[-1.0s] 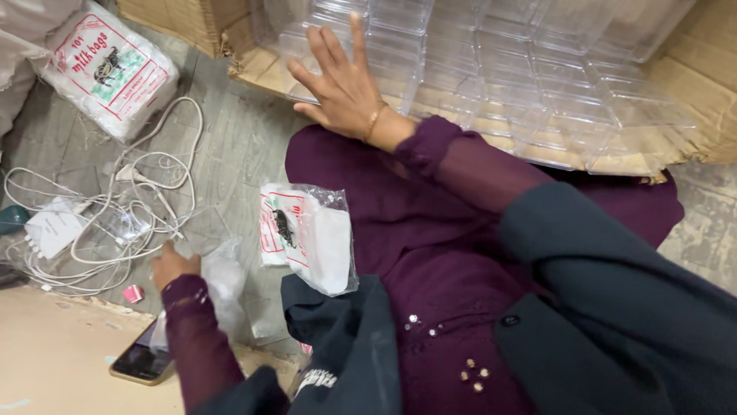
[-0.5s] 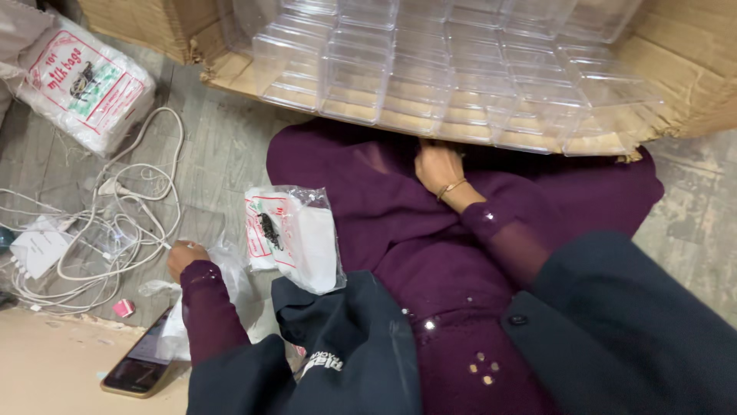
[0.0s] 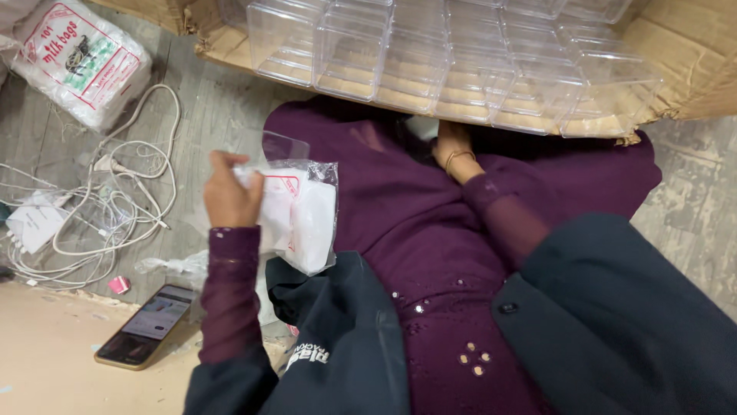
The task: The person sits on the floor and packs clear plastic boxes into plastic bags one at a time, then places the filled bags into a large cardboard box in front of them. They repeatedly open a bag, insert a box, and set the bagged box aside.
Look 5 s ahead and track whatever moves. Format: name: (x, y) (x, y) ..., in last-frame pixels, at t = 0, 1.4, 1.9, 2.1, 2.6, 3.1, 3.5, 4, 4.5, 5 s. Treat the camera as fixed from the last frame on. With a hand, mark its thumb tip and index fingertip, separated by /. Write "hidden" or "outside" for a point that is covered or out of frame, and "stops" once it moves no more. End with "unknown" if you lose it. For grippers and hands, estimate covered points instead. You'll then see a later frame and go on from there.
translucent white plastic bag: (253, 248) (381, 215) (389, 216) (394, 213) (382, 199) (382, 193) (411, 116) (423, 97) (394, 83) (428, 45)
clear plastic box: (263, 159) (432, 148) (440, 144) (442, 132) outside outside outside stops
clear plastic box: hidden hidden hidden hidden hidden hidden outside (571, 18) (622, 33) (626, 22)
left hand: (253, 176)/(235, 161) (390, 127)/(419, 132) (399, 124)/(423, 126) (395, 115)/(422, 122) (391, 133)/(394, 115) (387, 129)/(392, 120) (453, 25)/(449, 16) (474, 22)/outside outside outside
right hand: (427, 138)/(433, 108) (430, 204)/(454, 101) (430, 201)/(456, 98) (430, 189)/(464, 84) (492, 62)/outside (519, 3)/outside outside (572, 37)/(599, 6) (571, 5)/(584, 5) outside

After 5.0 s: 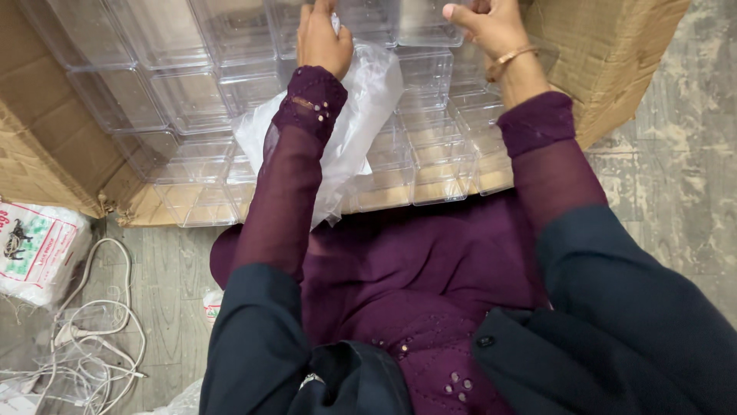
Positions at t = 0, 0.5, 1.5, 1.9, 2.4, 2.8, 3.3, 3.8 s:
translucent white plastic bag: (346, 121) (295, 114) (250, 154) (246, 167) (220, 149) (219, 165) (239, 206) (220, 180)
clear plastic box: (507, 60) (513, 70) (511, 48) (383, 108) (371, 111) stops
clear plastic box: (428, 23) (428, 23) (428, 23) (428, 23) (428, 23) (436, 25) (480, 64) (381, 167)
left hand: (339, 28)/(331, 1) (352, 14)/(342, 15) (356, 103)/(323, 63) (335, 113)/(323, 62) (306, 91)/(321, 53) (272, 85)/(273, 74) (205, 161)/(217, 162) (293, 158)/(269, 132)
right hand: (448, 14)/(464, 13) (437, 103)/(445, 48) (518, 43)/(552, 12) (395, 125)/(382, 65) (370, 125)/(352, 78) (442, 25)/(470, 32) (533, 52)/(537, 32) (424, 152)/(416, 128)

